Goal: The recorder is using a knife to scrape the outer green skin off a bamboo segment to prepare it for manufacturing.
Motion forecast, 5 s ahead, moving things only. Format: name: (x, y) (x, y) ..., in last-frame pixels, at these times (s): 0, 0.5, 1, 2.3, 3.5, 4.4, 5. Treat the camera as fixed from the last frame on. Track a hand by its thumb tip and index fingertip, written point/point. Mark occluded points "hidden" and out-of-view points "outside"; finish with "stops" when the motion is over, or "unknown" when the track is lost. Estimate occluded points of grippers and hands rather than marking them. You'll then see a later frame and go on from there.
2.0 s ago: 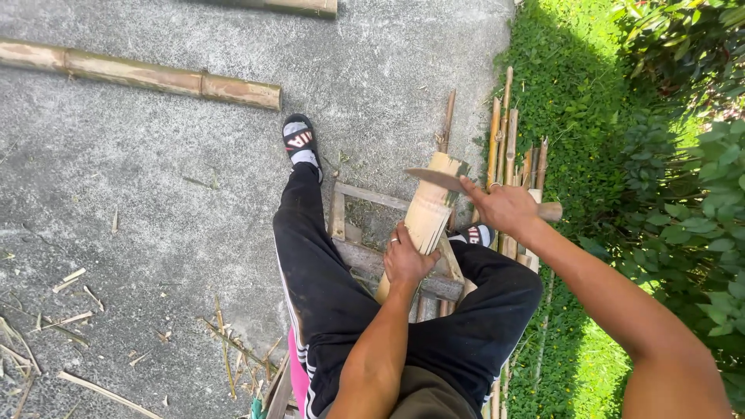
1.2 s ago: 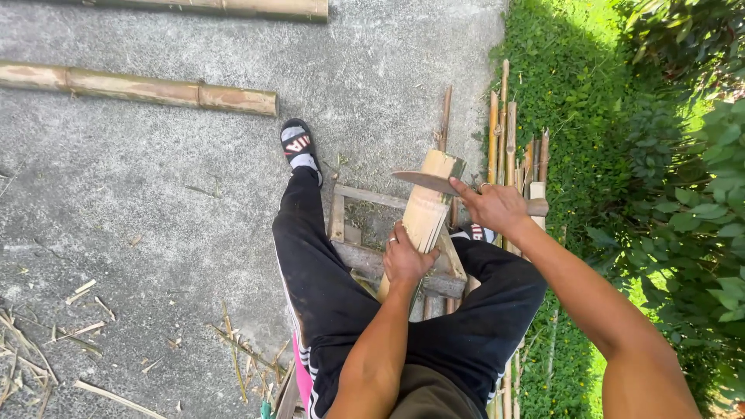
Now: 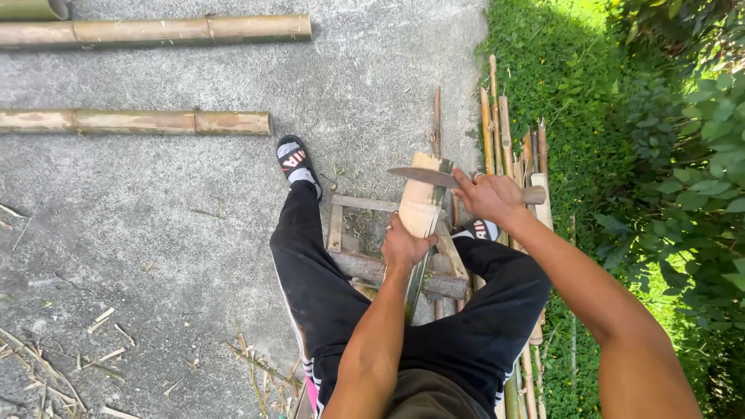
large knife with wooden handle: (468, 184) (471, 170) (481, 160) (469, 175) (446, 205) (455, 187) (480, 166)
right hand: (455, 193)/(453, 167) (465, 174)/(470, 151) (462, 171)/(466, 150) (458, 183)/(464, 164) (439, 209)/(446, 188) (447, 198)/(451, 175) (471, 167)/(480, 151)

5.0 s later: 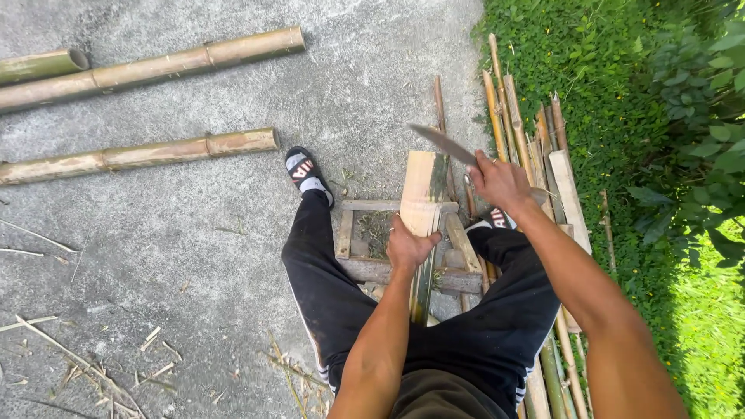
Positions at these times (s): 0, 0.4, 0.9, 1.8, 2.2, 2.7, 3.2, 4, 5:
large knife with wooden handle: (478, 162) (483, 164) (512, 232) (517, 258) (529, 257) (485, 207) (500, 173) (500, 172) (493, 193)
left hand: (438, 240)/(397, 221) (437, 239)/(396, 219) (440, 244)/(398, 220) (436, 252)/(407, 220) (439, 255)/(430, 222) (411, 215)/(409, 205) (426, 162)/(426, 155) (422, 161)/(420, 161) (420, 181)/(415, 179)
right hand: (468, 165)/(476, 147) (478, 167)/(488, 153) (507, 235)/(499, 225) (522, 253)/(514, 249) (537, 247)/(528, 245) (474, 198)/(477, 204) (459, 168)/(468, 168) (455, 173)/(473, 174) (449, 195)/(459, 194)

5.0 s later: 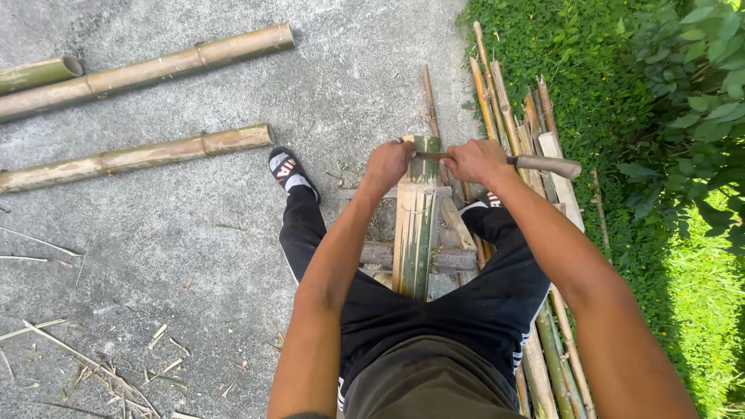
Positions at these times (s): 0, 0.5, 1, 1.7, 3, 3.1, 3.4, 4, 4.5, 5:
large knife with wooden handle: (487, 159) (486, 144) (487, 185) (490, 156) (490, 185) (487, 165) (492, 143) (486, 186) stops
left hand: (413, 153)/(409, 151) (407, 138)/(407, 129) (407, 180)/(411, 172) (415, 146)/(415, 144) (411, 185)/(412, 182) (407, 158)/(409, 156) (407, 133)/(412, 129) (404, 182)/(409, 173) (408, 186)/(410, 183) (403, 175)/(409, 170)
right hand: (443, 164)/(453, 163) (439, 147)/(454, 144) (442, 189)/(457, 185) (446, 156)/(464, 154) (442, 196)/(457, 190) (442, 173)/(455, 173) (442, 147)/(456, 146) (441, 189)/(456, 186) (440, 195)/(452, 190) (440, 188)/(454, 188)

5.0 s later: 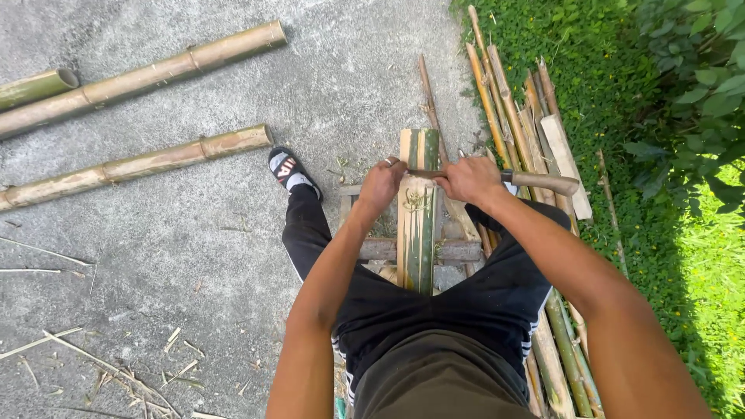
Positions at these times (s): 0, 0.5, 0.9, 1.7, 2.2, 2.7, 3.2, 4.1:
large knife with wooden handle: (484, 177) (482, 240) (480, 273) (486, 192) (485, 180) (480, 208) (481, 252) (479, 246)
left hand: (399, 174)/(404, 169) (399, 236)/(403, 232) (400, 266)/(402, 262) (407, 180)/(409, 179) (409, 173)/(409, 172) (407, 196)/(405, 197) (406, 243)/(406, 244) (401, 233)/(403, 229)
right hand: (436, 185)/(450, 184) (434, 244)/(450, 239) (433, 279)/(448, 272) (442, 193)/(455, 190) (441, 189)/(456, 187) (439, 210)/(455, 207) (441, 254)/(457, 251) (435, 246)/(447, 243)

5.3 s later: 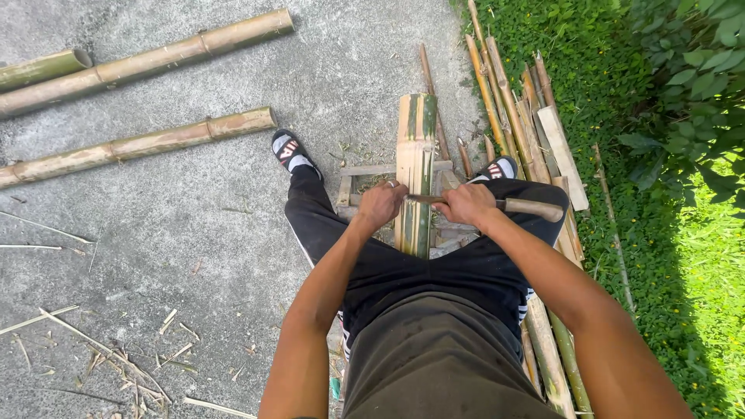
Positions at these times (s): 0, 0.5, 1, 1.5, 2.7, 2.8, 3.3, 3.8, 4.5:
large knife with wooden handle: (477, 203) (475, 250) (476, 144) (473, 166) (473, 221) (476, 184) (474, 162) (474, 202) (470, 249)
left hand: (400, 194)/(400, 195) (397, 256)/(400, 256) (396, 136)/(400, 134) (398, 156)/(397, 157) (394, 224)/(397, 224) (396, 181)/(397, 181) (399, 148)/(399, 148) (396, 190)/(398, 188) (393, 254)/(398, 253)
right hand: (436, 208)/(451, 206) (433, 258)/(443, 253) (430, 145)/(436, 145) (429, 167)/(444, 166) (428, 232)/(437, 228) (431, 191)/(439, 189) (430, 158)/(447, 160) (430, 200)/(443, 198) (426, 260)/(443, 252)

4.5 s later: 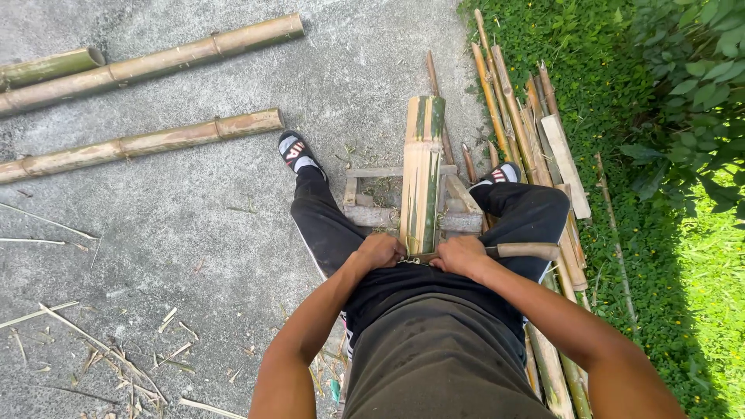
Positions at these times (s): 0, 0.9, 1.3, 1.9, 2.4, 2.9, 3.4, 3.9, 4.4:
large knife with wooden handle: (475, 253) (479, 150) (481, 153) (480, 174) (479, 206) (479, 248) (499, 178) (484, 165) (482, 186)
left hand: (398, 256)/(403, 255) (415, 133)/(415, 133) (414, 138)/(414, 138) (417, 164)/(417, 162) (411, 204)/(412, 201) (408, 260)/(411, 261) (396, 149)/(395, 135) (412, 149)/(414, 146) (416, 173)/(414, 176)
right hand: (431, 262)/(448, 255) (442, 145)/(457, 149) (440, 152)/(455, 155) (443, 177)/(459, 177) (442, 210)/(458, 209) (441, 265)/(454, 260) (448, 171)/(462, 179) (443, 162)/(456, 164) (443, 190)/(458, 193)

